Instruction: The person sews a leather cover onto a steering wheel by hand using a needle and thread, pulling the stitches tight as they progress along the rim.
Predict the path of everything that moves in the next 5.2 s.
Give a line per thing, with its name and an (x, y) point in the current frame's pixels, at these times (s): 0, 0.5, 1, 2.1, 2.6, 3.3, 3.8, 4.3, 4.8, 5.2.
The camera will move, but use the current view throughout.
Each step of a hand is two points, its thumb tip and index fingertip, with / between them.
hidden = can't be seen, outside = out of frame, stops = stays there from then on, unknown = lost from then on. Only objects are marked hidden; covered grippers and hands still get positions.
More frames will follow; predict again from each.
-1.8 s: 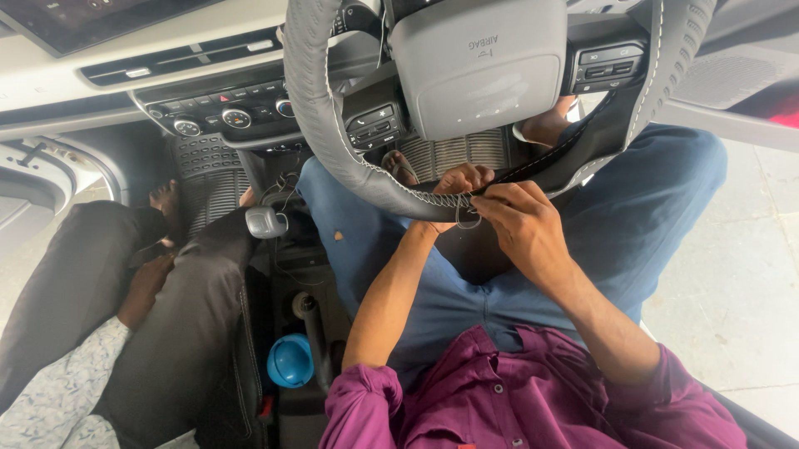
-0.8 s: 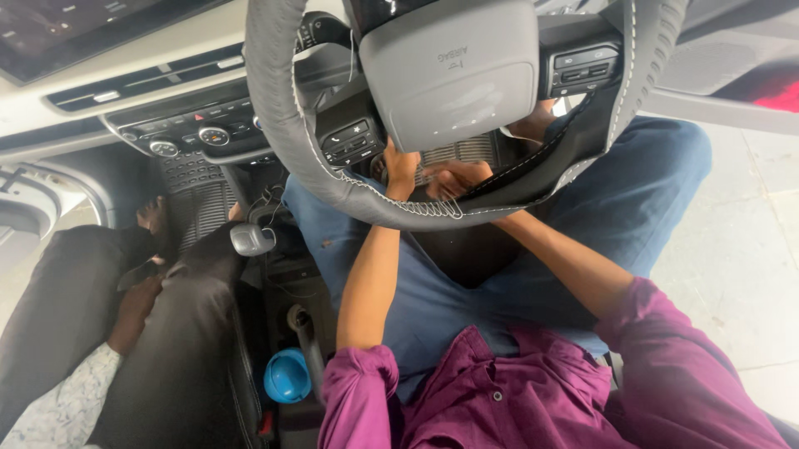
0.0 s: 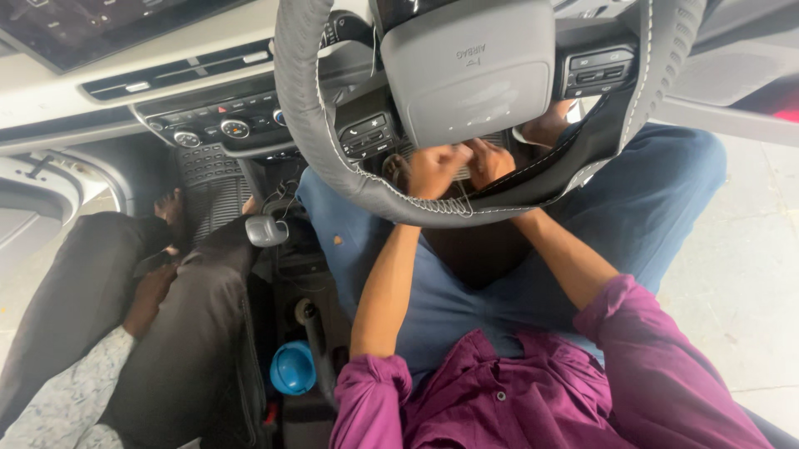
white sewing thread: (463, 195) (453, 192) (447, 187) (432, 190) (479, 219) (476, 211) (470, 201) stops
thin metal sewing needle: hidden hidden hidden hidden (490, 234) (478, 211) (475, 194) stops
left hand: (462, 153)/(451, 165) (432, 140)/(433, 152) (420, 136)/(418, 153) (411, 166)/(457, 138) (453, 177)/(476, 190) (480, 204)/(472, 203) (469, 184)/(466, 192) (470, 189)/(465, 195) (454, 175)/(471, 199) (455, 175)/(476, 197)
right hand: (460, 159)/(462, 145) (453, 183)/(451, 169) (451, 181)/(451, 160) (441, 193)/(437, 178) (496, 242)/(493, 231) (480, 220)/(485, 209) (478, 208)/(477, 194) (484, 204)/(480, 191) (484, 192)/(481, 182) (480, 199)/(476, 190)

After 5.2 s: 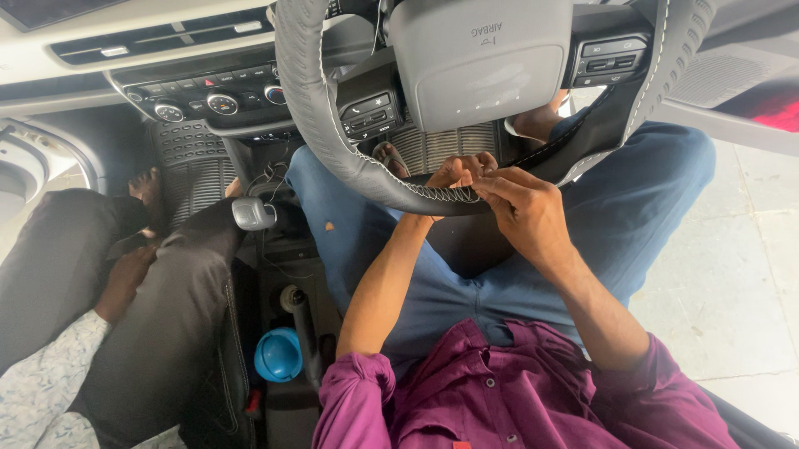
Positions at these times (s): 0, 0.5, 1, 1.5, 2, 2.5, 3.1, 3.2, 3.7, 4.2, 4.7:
white sewing thread: (467, 193) (463, 192) (461, 181) (463, 183) (456, 183) (454, 179) (471, 179) (454, 175) (459, 184) (467, 186) (456, 176)
left hand: (453, 164)/(474, 188) (464, 174)/(468, 181) (441, 126)/(443, 144) (474, 145)/(459, 162) (404, 111)/(407, 124) (422, 122)/(427, 133) (472, 141)/(461, 159) (429, 125)/(434, 137) (449, 136)/(434, 157) (489, 154)/(468, 171) (431, 121)/(433, 137)
right hand: (480, 190)/(477, 180) (477, 209)/(472, 196) (474, 195)/(467, 190) (464, 138)/(463, 131) (439, 170)/(427, 161) (442, 168)/(439, 145) (459, 149)/(456, 132) (445, 165)/(449, 137) (460, 158)/(462, 137) (473, 154)/(465, 142) (462, 252)/(451, 224)

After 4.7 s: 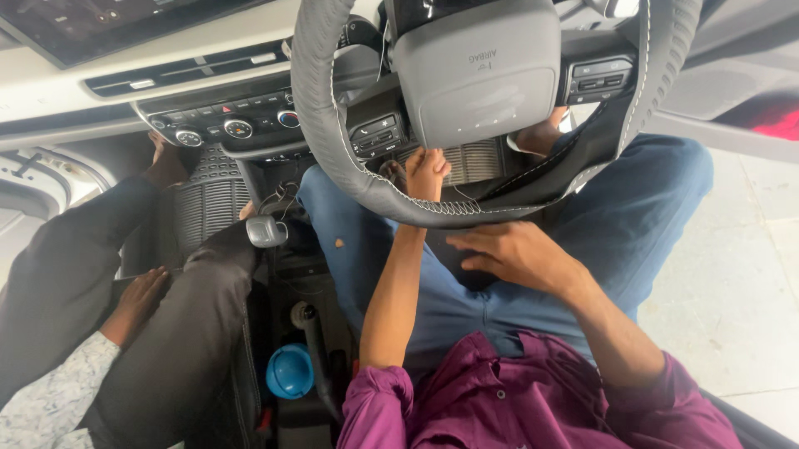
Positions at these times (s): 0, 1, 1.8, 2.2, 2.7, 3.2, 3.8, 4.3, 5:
white sewing thread: (461, 193) (481, 222) (486, 205) (484, 212) (487, 212) (479, 210) stops
thin metal sewing needle: hidden (495, 237) (499, 219) (489, 203) (492, 196) (487, 199) hidden hidden hidden
left hand: (436, 141)/(438, 157) (456, 187)/(476, 196) (492, 181)/(486, 180) (497, 200)/(481, 202) (468, 178)/(494, 198) (468, 187)/(492, 194) (452, 159)/(462, 167) (473, 155)/(474, 158) (493, 181)/(469, 193)
right hand: (467, 267)/(455, 239) (496, 244)/(499, 234) (497, 224)/(508, 208) (497, 215)/(496, 202) (503, 204)/(498, 194) (490, 212)/(486, 203) (479, 230)/(476, 220) (477, 143)/(480, 146) (475, 152)/(476, 155)

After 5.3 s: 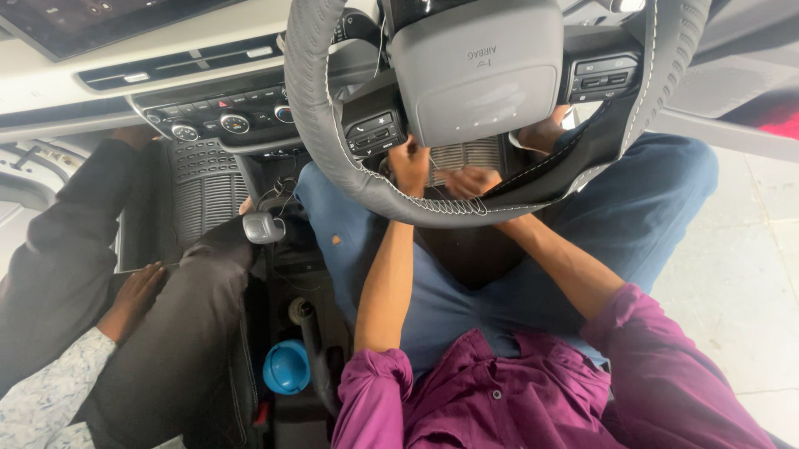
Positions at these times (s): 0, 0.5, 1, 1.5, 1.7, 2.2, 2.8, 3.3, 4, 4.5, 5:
white sewing thread: (449, 187) (462, 188) (477, 186) (468, 192) (461, 205) (442, 191) (487, 220) (492, 214) (494, 218) (491, 211) (488, 204)
thin metal sewing needle: hidden hidden hidden hidden hidden hidden (502, 233) (500, 213) (502, 217) (496, 205) (489, 194)
left hand: (428, 138)/(429, 142) (440, 141)/(439, 148) (448, 144)/(454, 145) (443, 144)/(447, 154) (424, 143)/(438, 138) (414, 164)/(437, 141) (454, 170)/(481, 185) (481, 184)/(489, 196) (497, 204)/(502, 201) (494, 200)/(505, 191) (484, 177)/(485, 167)
right hand: (451, 183)/(447, 171) (460, 175)/(448, 158) (471, 169)/(465, 160) (473, 200)/(469, 171) (478, 264)/(461, 236) (443, 186)/(443, 174) (507, 236)/(506, 228) (505, 218)/(505, 213) (508, 230)/(511, 224) (502, 223)/(505, 218) (495, 208)/(496, 188)

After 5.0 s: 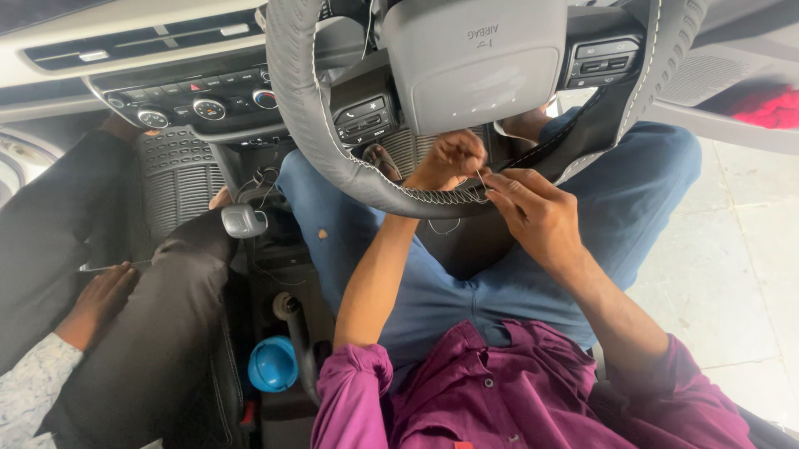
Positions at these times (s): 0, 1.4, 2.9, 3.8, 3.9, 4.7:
white sewing thread: (478, 190) (469, 193) (467, 178) (474, 173) (470, 185) (471, 183)
left hand: (474, 161)/(475, 151) (479, 177)/(474, 183) (441, 126)/(440, 133) (448, 130)/(443, 143) (478, 146)/(471, 156) (421, 143)/(458, 113)
right hand: (487, 193)/(488, 173) (485, 199)/(483, 188) (462, 151)/(448, 139) (465, 146)/(456, 136) (459, 144)/(459, 132) (480, 194)/(482, 175)

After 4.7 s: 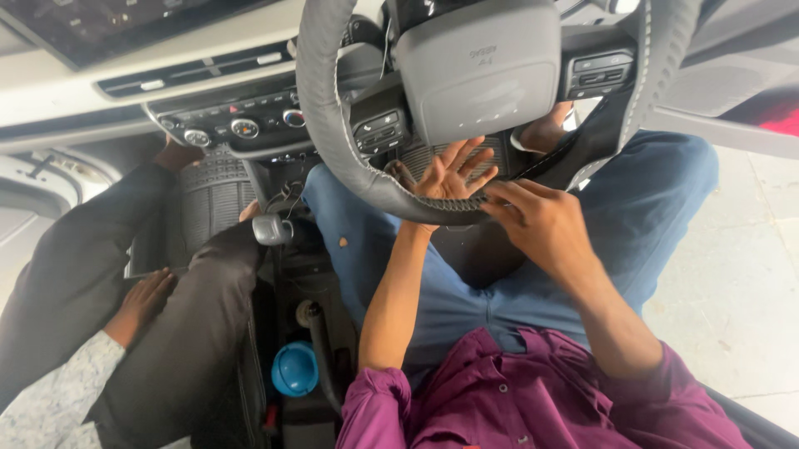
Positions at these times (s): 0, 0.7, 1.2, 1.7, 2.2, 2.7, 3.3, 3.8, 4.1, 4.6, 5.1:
white sewing thread: (479, 200) (496, 216) (499, 214) (495, 205) (497, 206) (496, 207) (485, 206) (476, 201) (493, 205) (490, 211) (488, 202)
thin metal sewing needle: hidden (509, 224) (506, 207) (503, 192) (500, 186) (502, 190) (492, 199) hidden hidden hidden hidden
left hand: (433, 163)/(468, 135) (470, 177)/(484, 184) (494, 196)/(497, 199) (496, 180)/(492, 186) (479, 184)/(506, 195) (479, 181)/(507, 195) (487, 187)/(491, 193) (437, 144)/(437, 156) (496, 170)/(489, 185) (502, 177)/(495, 182) (486, 159)/(474, 171)
right hand: (488, 211)/(490, 192) (516, 233)/(514, 224) (505, 222)/(507, 211) (507, 210)/(503, 194) (509, 198)/(505, 185) (508, 198)/(504, 183) (501, 217)/(494, 208) (470, 204)/(465, 178) (484, 151)/(494, 152) (478, 167)/(472, 150) (465, 166)/(464, 143)

